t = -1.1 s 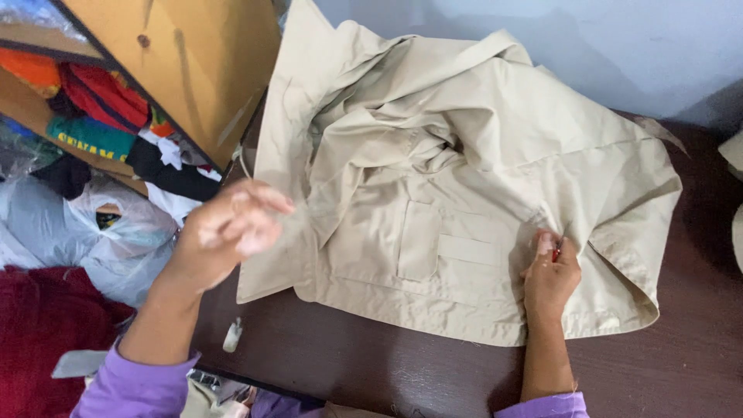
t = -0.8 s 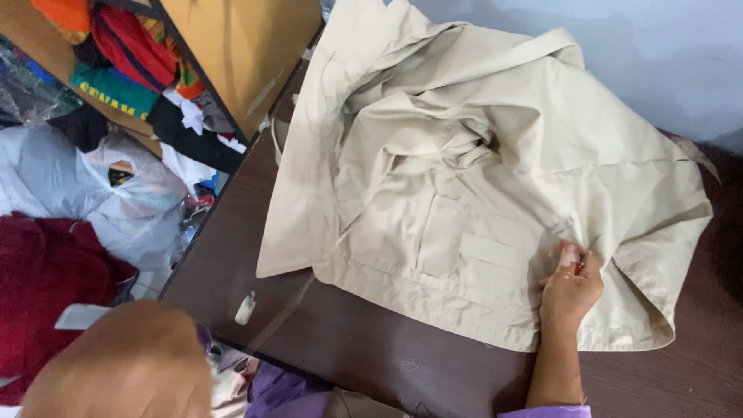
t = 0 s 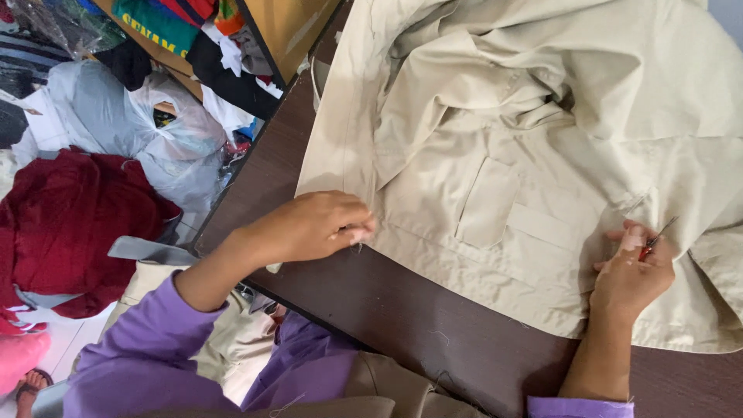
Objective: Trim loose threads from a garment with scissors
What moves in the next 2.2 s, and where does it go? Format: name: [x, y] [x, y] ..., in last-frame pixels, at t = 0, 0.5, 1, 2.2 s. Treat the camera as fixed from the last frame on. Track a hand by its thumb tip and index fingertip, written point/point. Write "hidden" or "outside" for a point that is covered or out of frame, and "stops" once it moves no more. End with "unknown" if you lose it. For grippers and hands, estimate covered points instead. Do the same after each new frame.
loose beige thread: [361, 245] [361, 254] [263, 202] hidden
left hand: [361, 242]/[363, 236] [341, 254]/[342, 262] [230, 175]/[233, 178] [359, 12]/outside

